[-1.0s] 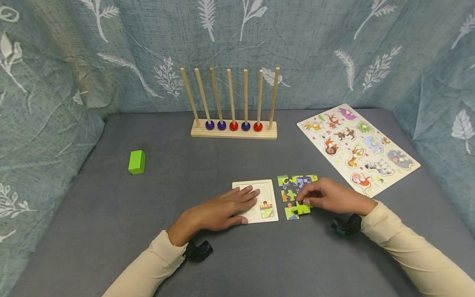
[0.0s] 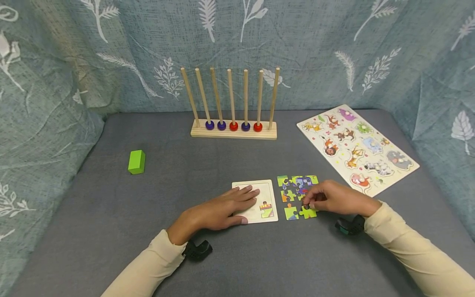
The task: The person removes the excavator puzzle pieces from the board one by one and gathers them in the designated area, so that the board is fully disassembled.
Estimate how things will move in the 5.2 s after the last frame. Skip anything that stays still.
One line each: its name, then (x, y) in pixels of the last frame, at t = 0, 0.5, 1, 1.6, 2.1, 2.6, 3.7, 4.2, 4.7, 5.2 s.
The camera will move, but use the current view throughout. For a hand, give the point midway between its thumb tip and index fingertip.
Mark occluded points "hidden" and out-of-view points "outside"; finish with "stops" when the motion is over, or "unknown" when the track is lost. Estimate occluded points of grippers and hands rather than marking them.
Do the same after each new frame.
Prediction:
green and orange jigsaw piece: (266, 210) (266, 210) (266, 210) (266, 210) (266, 210) (266, 210) (268, 210) (267, 211) (273, 210) (285, 206)
right hand: (296, 204) (296, 203) (277, 202) (261, 202) (260, 202) (258, 203) (256, 201) (256, 205) (261, 203) (273, 200)

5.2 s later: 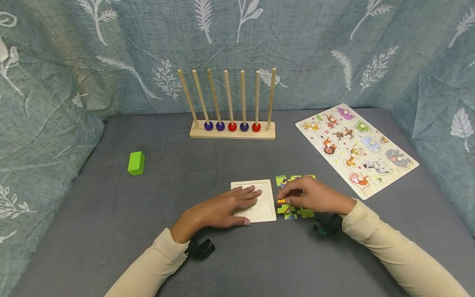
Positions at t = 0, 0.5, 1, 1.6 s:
green and orange jigsaw piece: (283, 205) (295, 205) (309, 206) (323, 211)
right hand: (271, 199) (284, 199) (295, 199) (307, 202)

